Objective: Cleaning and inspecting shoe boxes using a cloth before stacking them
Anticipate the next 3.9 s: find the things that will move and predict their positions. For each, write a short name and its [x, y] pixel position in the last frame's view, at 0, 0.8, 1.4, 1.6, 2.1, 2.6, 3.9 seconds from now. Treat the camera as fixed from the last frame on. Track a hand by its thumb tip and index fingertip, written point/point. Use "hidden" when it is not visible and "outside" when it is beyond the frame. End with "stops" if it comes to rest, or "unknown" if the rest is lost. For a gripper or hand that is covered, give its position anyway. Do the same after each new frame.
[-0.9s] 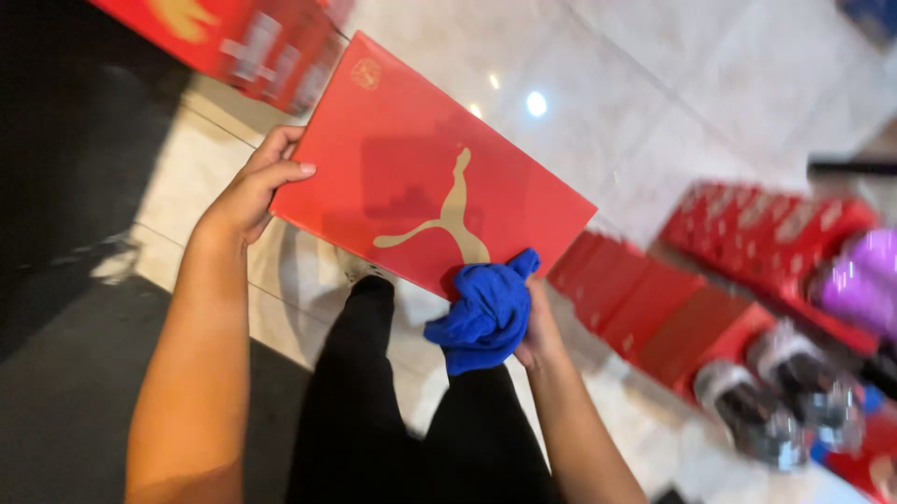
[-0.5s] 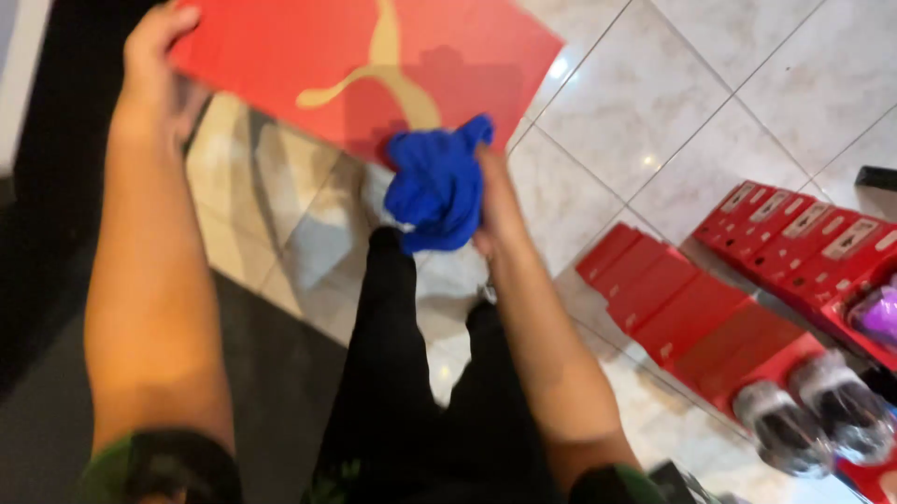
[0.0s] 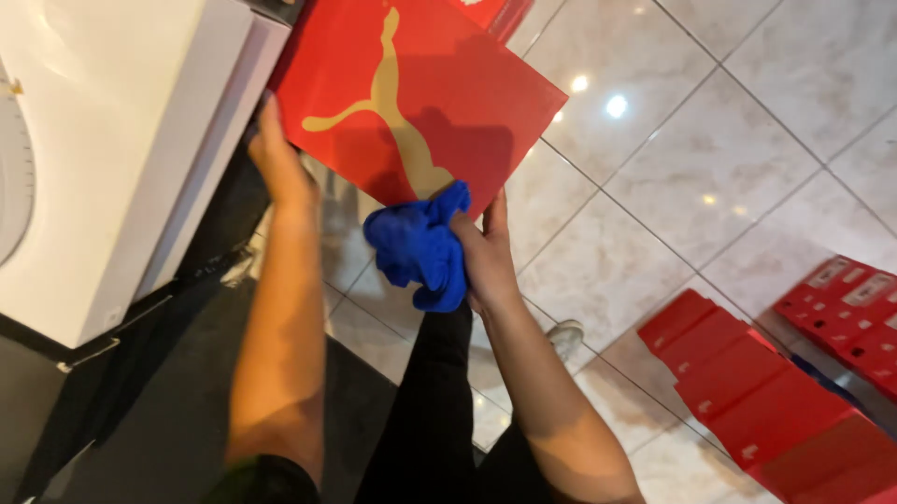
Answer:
red Puma shoe box with gold logo: [413, 101] [375, 89] [358, 76] [358, 76] [358, 76] [358, 76] hidden
blue cloth: [419, 248] [467, 201] [476, 245] [565, 344] outside outside outside
left hand: [278, 96]/[280, 92] [285, 87]/[271, 84] [302, 187]/[304, 171] [506, 325]/[534, 302] outside outside outside
right hand: [452, 208]/[480, 166] [408, 147]/[439, 113] [495, 221]/[476, 231] [614, 352]/[593, 362] outside outside outside

